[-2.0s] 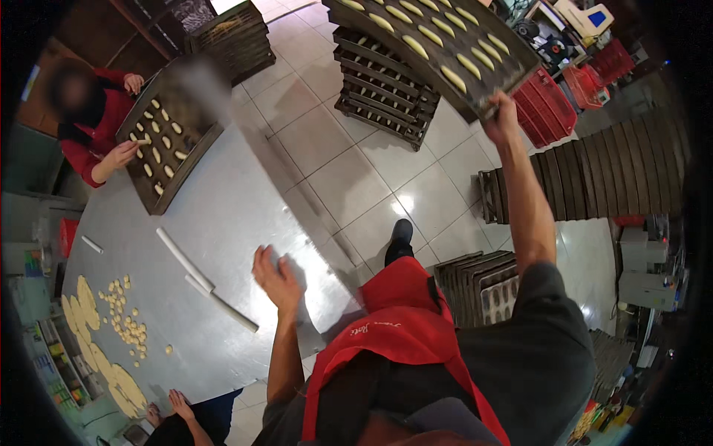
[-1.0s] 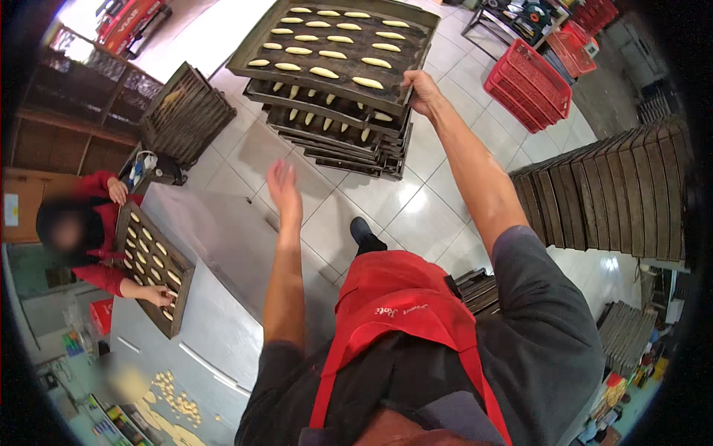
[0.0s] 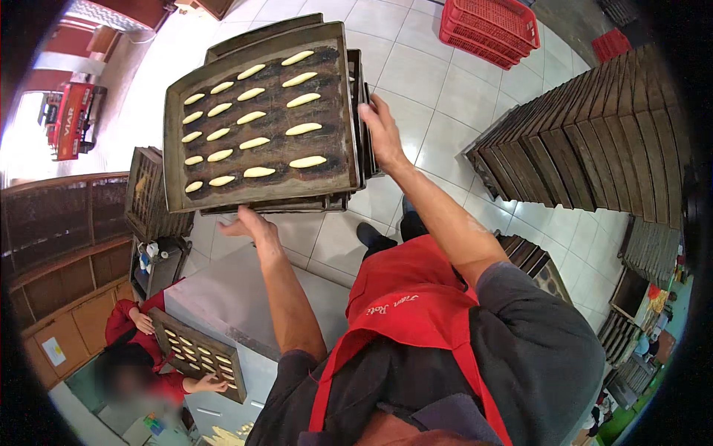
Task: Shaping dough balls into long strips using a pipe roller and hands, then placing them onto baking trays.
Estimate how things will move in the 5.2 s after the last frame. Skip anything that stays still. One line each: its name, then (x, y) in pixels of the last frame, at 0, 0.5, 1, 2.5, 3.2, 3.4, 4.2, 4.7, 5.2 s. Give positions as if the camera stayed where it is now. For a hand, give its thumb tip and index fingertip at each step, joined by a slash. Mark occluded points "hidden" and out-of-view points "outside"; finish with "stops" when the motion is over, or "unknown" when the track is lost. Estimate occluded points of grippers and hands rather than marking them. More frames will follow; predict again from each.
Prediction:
baking tray filled with dough strips: (262, 123) (266, 118) (267, 114) (267, 138) stops
baking tray with dark oval marks: (551, 273) (551, 273) (551, 273) (551, 273) (551, 273) (551, 273) (534, 256) (589, 282) (492, 325)
left hand: (235, 195)/(223, 203) (238, 210)/(227, 215) (252, 210)/(252, 201) (246, 267)/(259, 253) (248, 239)/(264, 230) (248, 236)/(264, 227) (437, 311)/(431, 308) (452, 343)/(448, 339) (420, 404)/(418, 399)
right hand: (358, 113)/(369, 99) (348, 152)/(364, 117) (350, 134)/(356, 128) (348, 212)/(359, 199) (494, 276)/(498, 275) (502, 293)/(502, 294) (560, 294)/(559, 298) (605, 304)/(610, 296) (560, 355)/(557, 344)

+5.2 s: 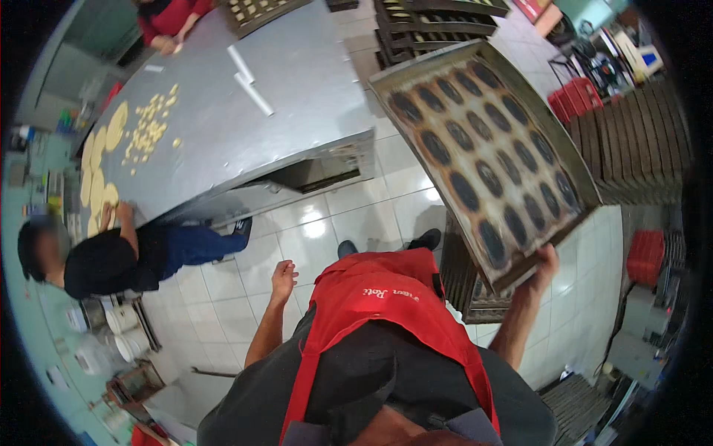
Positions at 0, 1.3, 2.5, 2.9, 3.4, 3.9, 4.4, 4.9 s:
baking tray with dark oval marks: (485, 162) (321, 85) stops
white pipe roller: (254, 95) (238, 100) (247, 106) (247, 106) (247, 106) (247, 106) (258, 131) (252, 147)
dough piece: (176, 143) (204, 133) (222, 146) (220, 147) (217, 148) (273, 48) (268, 70) (268, 70)
dough piece: hidden hidden hidden hidden (159, 147) (209, 144) (228, 128) (227, 130)
left hand: (292, 262)/(293, 260) (212, 139)/(202, 134) (234, 158)/(224, 141) (203, 158)/(200, 154) (166, 144)/(163, 149) (218, 146)/(219, 143) (232, 142)/(228, 124) (236, 155)/(230, 136)
right hand: (542, 246)/(540, 234) (250, 121)/(244, 104) (238, 150)/(229, 140) (220, 153)/(217, 133) (219, 158)/(220, 137) (276, 63)/(279, 54) (250, 132)/(247, 124) (253, 142)/(253, 132)

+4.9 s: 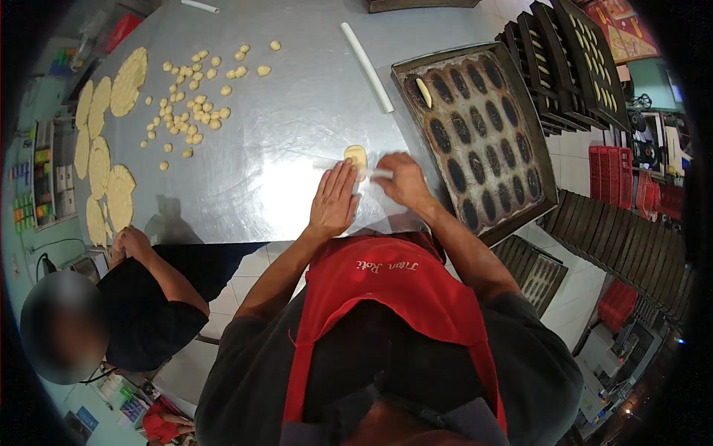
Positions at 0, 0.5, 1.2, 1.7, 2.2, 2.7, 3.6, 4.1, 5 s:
white pipe roller: (362, 171) (377, 119) (377, 119) (377, 119) (375, 164) (374, 135) (361, 119) (361, 119) (352, 157)
dough piece: (354, 159) (349, 174) (355, 177) (442, 84) stops
dough piece: hidden hidden (260, 94) (305, 154) (358, 158) (356, 156) (371, 139) (381, 128) (459, 77)
dough piece: hidden hidden hidden hidden hidden hidden (227, 111) (291, 163) (351, 160)
left hand: (356, 192)/(350, 163) (352, 199)/(354, 179) (273, 93)/(267, 90) (312, 152)/(309, 146) (348, 160)/(346, 130) (358, 196)/(358, 169) (225, 114)/(218, 107) (293, 158)/(291, 154) (336, 145)/(327, 116)
right hand: (378, 177)/(380, 162) (357, 166)/(354, 158) (356, 184)/(359, 166) (447, 104)/(449, 91) (374, 168)/(371, 153) (383, 162)/(386, 146) (330, 156)/(335, 128) (394, 134)/(393, 125) (365, 164)/(360, 148)

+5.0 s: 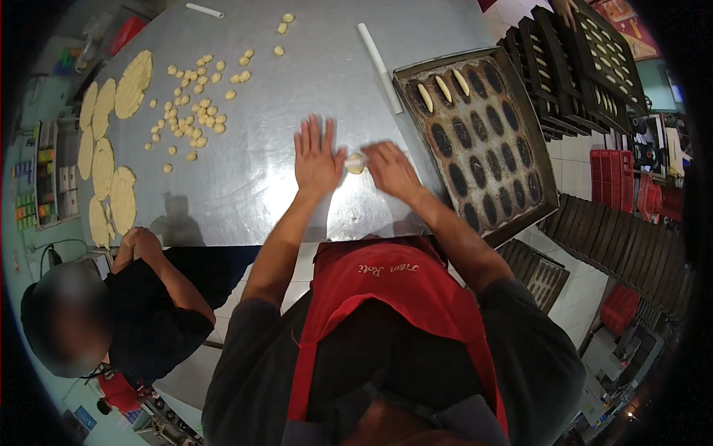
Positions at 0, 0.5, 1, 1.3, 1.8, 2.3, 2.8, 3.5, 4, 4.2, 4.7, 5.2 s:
white pipe roller: (356, 161) (365, 166) (395, 122) (395, 122) (395, 122) (395, 122) (390, 117) (363, 184) (401, 135) stops
dough piece: (355, 164) (355, 161) (363, 171) (352, 176) (385, 140) (420, 101) (476, 77) stops
dough piece: hidden hidden hidden hidden (229, 117) (281, 171) (346, 164) (351, 167) (352, 170) (350, 178) (381, 140) (417, 99)
dough piece: hidden hidden hidden hidden hidden hidden hidden hidden hidden hidden (211, 143) (280, 182)
left hand: (341, 149)/(332, 120) (359, 188)/(358, 169) (356, 177)/(352, 155) (352, 198)/(353, 178) (230, 122)/(219, 123) (282, 172)/(277, 171) (344, 168)/(339, 150) (343, 188)/(338, 158) (350, 197)/(346, 173) (343, 198)/(343, 180) (212, 148)/(197, 146) (281, 180)/(275, 178)
right hand: (369, 167)/(364, 152) (372, 170)/(373, 162) (370, 170)/(361, 149) (360, 167)/(358, 149) (331, 154)/(343, 124) (428, 113)/(427, 106) (390, 132)/(392, 116) (364, 191)/(368, 167) (366, 187)/(355, 172) (352, 168)/(352, 163) (324, 164)/(331, 136) (428, 110)/(429, 99)

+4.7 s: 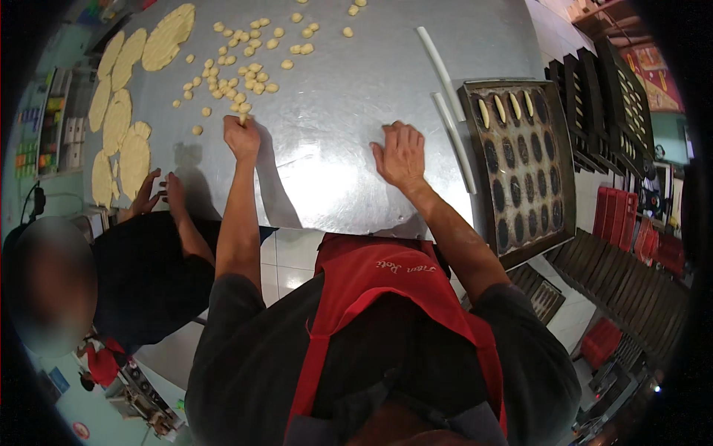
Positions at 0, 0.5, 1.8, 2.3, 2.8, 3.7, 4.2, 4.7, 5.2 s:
white pipe roller: (456, 143) (456, 143) (419, 188) (446, 140) (446, 140) (446, 140) (412, 157) (432, 138) (442, 121)
dough piece: (427, 141) (467, 107) (537, 96) stops
dough piece: (243, 117) (325, 168) (396, 167) (397, 177) (430, 164) (483, 144) (491, 149) stops
dough piece: hidden hidden hidden hidden (236, 114) (367, 158) (396, 159) (396, 160) hidden
left hand: (242, 122)/(225, 119) (322, 167)/(314, 163) (387, 205)/(393, 177) (388, 212)/(393, 187) (236, 119)/(222, 123) (375, 162)/(376, 149) (388, 148)/(385, 116) (397, 185)/(400, 166) (372, 177)/(372, 160)
right hand: (369, 156)/(381, 129) (481, 120)/(483, 110) (408, 189)/(413, 174) (405, 197)/(397, 174) (367, 174)/(379, 140) (479, 162)/(488, 149) (409, 165)/(410, 146) (425, 157)/(426, 143) (386, 153)/(389, 132)

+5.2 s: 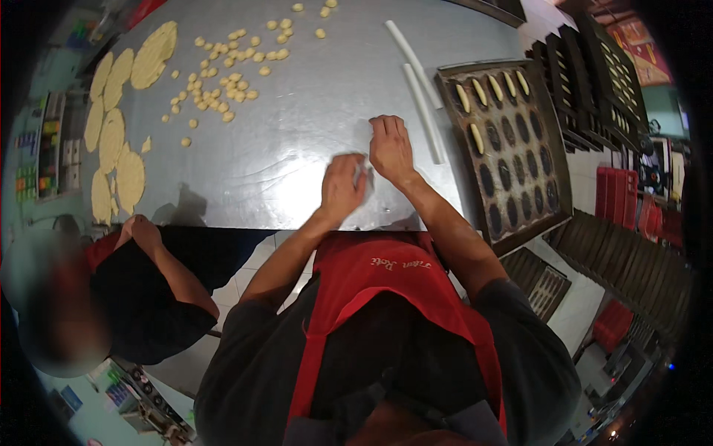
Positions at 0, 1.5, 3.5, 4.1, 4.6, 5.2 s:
white pipe roller: (423, 113) (412, 113) (396, 108) (396, 108) (375, 148) (422, 105)
dough piece: hidden (386, 152) (386, 169) (506, 125) stops
dough piece: hidden hidden (277, 131) (362, 149) (377, 151) (382, 156)
left hand: (357, 174)/(356, 156) (383, 165)/(385, 150) (280, 128)/(275, 126) (361, 152)/(356, 138) (362, 133)/(351, 102) (383, 168)/(377, 142)
right hand: (370, 149)/(372, 128) (413, 137)/(421, 121) (398, 176)/(395, 166) (450, 125)/(450, 114) (393, 150)/(390, 133) (394, 158)/(388, 140)

